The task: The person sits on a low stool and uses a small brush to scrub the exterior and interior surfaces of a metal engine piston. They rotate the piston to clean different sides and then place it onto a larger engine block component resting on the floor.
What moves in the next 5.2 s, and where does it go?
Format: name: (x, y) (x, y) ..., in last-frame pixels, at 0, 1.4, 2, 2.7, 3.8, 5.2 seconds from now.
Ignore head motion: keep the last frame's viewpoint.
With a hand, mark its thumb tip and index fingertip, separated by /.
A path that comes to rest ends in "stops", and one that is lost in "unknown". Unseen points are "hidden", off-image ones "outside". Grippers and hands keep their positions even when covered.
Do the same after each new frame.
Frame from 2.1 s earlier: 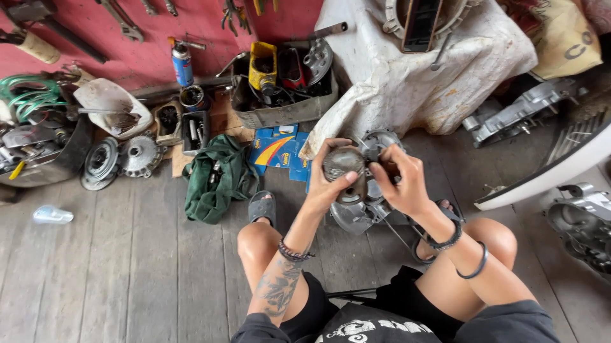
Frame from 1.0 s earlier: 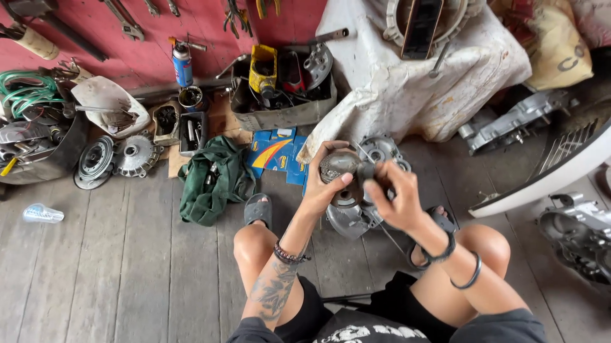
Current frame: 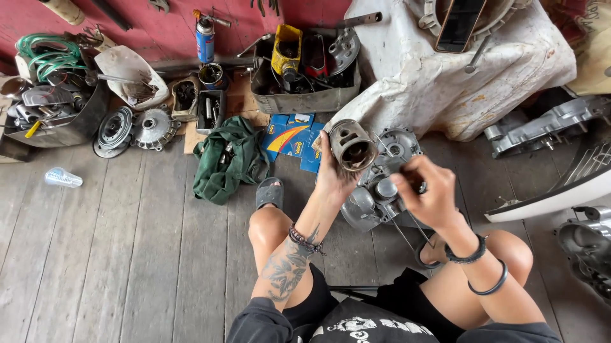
metal engine piston: (352, 146) (379, 140) (387, 147) (372, 145) (372, 144) (364, 145)
small dark-handled wire brush: (409, 174) (404, 178) (434, 157) (421, 165) (424, 152) (408, 167)
left hand: (321, 127)/(359, 131) (369, 151)/(357, 136) (371, 151)/(368, 135) (375, 155)/(351, 131) (383, 158)/(343, 129) (371, 161)/(346, 133)
right hand: (393, 173)/(404, 176) (388, 173)/(397, 177) (419, 159)/(425, 147) (396, 181)/(414, 159) (404, 164)/(427, 147) (388, 181)/(412, 163)

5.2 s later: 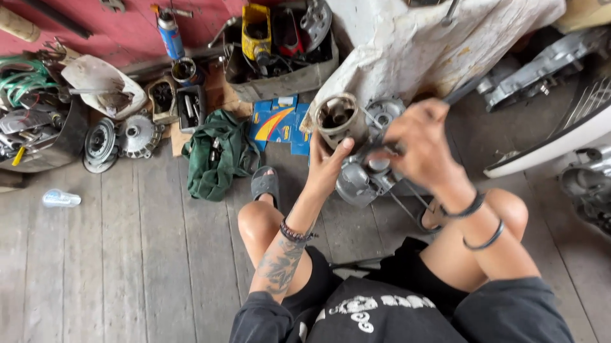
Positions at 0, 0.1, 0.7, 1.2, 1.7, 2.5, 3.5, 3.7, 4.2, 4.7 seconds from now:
small dark-handled wire brush: (384, 142) (386, 136) (376, 155) (386, 143) (382, 146) (416, 118) (377, 154) (378, 147) (375, 149) (372, 154)
left hand: (349, 140)/(322, 113) (349, 140)/(319, 114) (360, 146)/(324, 113) (352, 142)/(323, 113) (355, 140)/(320, 113) (355, 146)/(337, 111) (327, 128)/(311, 122) (335, 135)/(314, 119) (353, 139)/(323, 116) (363, 141)/(331, 115)
right hand: (365, 159)/(388, 137) (376, 151)/(399, 130) (351, 178)/(373, 161) (373, 159)/(397, 146) (363, 163)/(394, 150) (401, 126)/(425, 112) (363, 157)/(370, 153) (369, 152)/(373, 149) (364, 160)/(372, 157) (366, 165)/(379, 164)

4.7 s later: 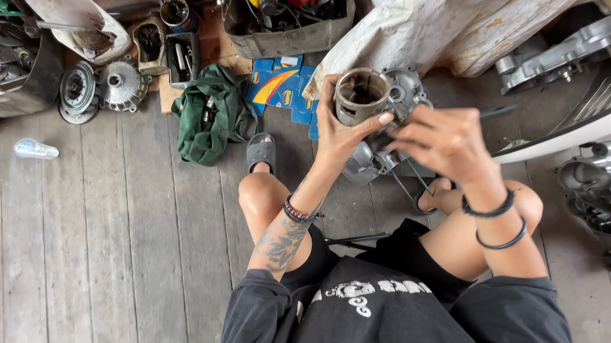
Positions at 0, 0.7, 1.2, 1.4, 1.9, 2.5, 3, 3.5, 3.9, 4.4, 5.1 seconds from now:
metal engine piston: (362, 97) (363, 106) (365, 106) (365, 104) (365, 105) (365, 105) (366, 109) (368, 113) stops
small dark-handled wire brush: (397, 132) (424, 113) (416, 118) (414, 117) (417, 120) (410, 124) (416, 124) (417, 122) (406, 133) (405, 142) (418, 130)
left hand: (390, 116)/(356, 83) (333, 85)/(358, 78) (362, 102)/(334, 77) (365, 110)/(349, 80) (369, 111)/(353, 85) (366, 111)/(353, 81) (362, 114)/(344, 81) (363, 113)/(359, 83) (361, 110)/(360, 84) (364, 115)/(357, 85) (353, 106)/(380, 87)
right hand: (390, 145)/(403, 144) (404, 132)/(402, 113) (400, 139)/(415, 113) (403, 135)/(421, 113) (404, 137)/(423, 119) (400, 146)/(416, 123) (405, 147)/(420, 124) (404, 143)/(429, 120) (398, 157)/(409, 131) (396, 165)/(410, 142) (411, 150)/(420, 127)

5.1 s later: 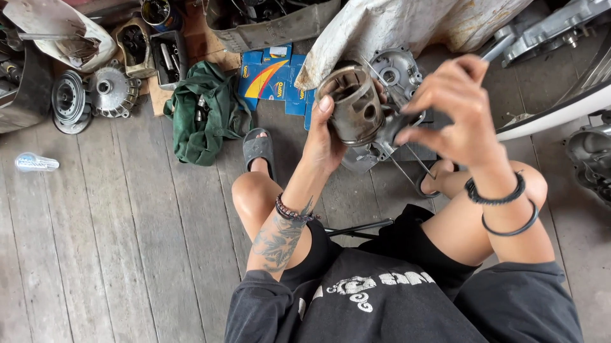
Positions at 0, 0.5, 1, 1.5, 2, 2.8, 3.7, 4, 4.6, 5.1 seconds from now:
metal engine piston: (352, 105) (358, 102) (348, 105) (359, 94) (386, 128) (406, 104) (379, 86) (381, 80) stops
small dark-handled wire brush: (407, 118) (403, 117) (443, 93) (418, 105) (419, 117) (416, 94) (397, 80) (404, 91) stops
left hand: (334, 100)/(363, 75) (337, 96)/(361, 74) (307, 74)/(367, 73) (320, 79)/(350, 85) (366, 91)/(391, 79) (321, 85)/(346, 77) (306, 99)/(333, 102) (304, 117)/(328, 126) (321, 89)/(330, 91) (378, 63)/(370, 56)
right hand: (400, 140)/(409, 114) (395, 138)/(412, 111) (425, 97)/(435, 80) (376, 140)/(415, 78) (382, 143)/(396, 109) (398, 111)/(422, 96) (385, 75)/(396, 84) (399, 89)/(413, 78) (397, 90)/(356, 71) (412, 76)/(414, 70)

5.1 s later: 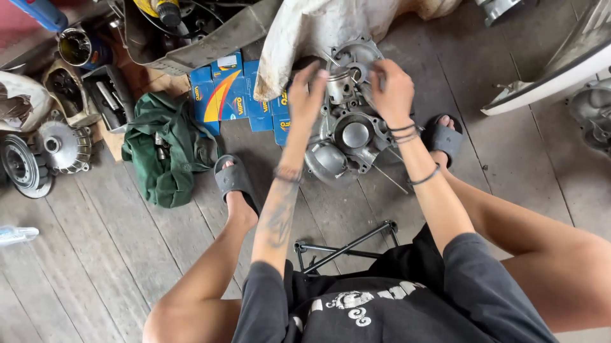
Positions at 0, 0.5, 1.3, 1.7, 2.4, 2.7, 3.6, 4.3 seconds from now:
metal engine piston: (339, 84) (341, 79) (298, 209) (304, 184) (287, 211) (310, 226) (320, 215) (320, 221)
small dark-handled wire brush: (368, 93) (374, 93) (369, 227) (362, 229) (337, 233) (346, 256) (338, 270) (336, 270)
left hand: (326, 72)/(318, 62) (356, 93)/(330, 70) (321, 209)/(295, 175) (323, 194)/(303, 159) (309, 200)/(290, 183) (328, 212)/(317, 203) (327, 211)/(334, 192) (331, 218)/(337, 202)
right hand: (373, 73)/(373, 65) (379, 98)/(389, 87) (350, 191)/(347, 181) (338, 193)/(339, 187) (338, 195)/(340, 186) (339, 227)/(336, 216) (347, 234)/(325, 238) (346, 237)/(324, 246)

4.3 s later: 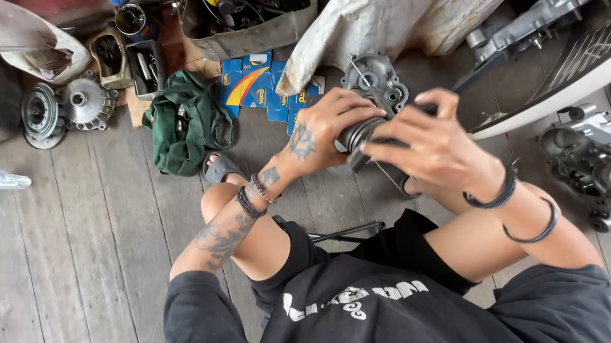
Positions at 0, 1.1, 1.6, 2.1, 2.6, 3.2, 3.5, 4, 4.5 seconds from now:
metal engine piston: (360, 133) (364, 148) (364, 144) (361, 145) (340, 126) (333, 130) (337, 136) (345, 142) (351, 142)
small dark-handled wire brush: (382, 143) (401, 131) (393, 161) (405, 158) (386, 140) (396, 136) (412, 124) (423, 116) (405, 147)
left hand: (364, 142)/(381, 110) (367, 179)/(383, 125) (379, 177)/(379, 125) (376, 163)/(358, 121) (359, 147)/(329, 108) (351, 152)/(317, 111) (353, 164)/(319, 115) (353, 164)/(334, 122) (353, 154)/(344, 128)
right hand: (384, 139)/(363, 147) (396, 143)/(380, 131) (393, 172)/(374, 161) (394, 169)/(387, 162) (398, 155)/(377, 139) (395, 141)/(389, 129) (414, 132)/(412, 119) (418, 120)/(418, 106) (401, 150)/(406, 138)

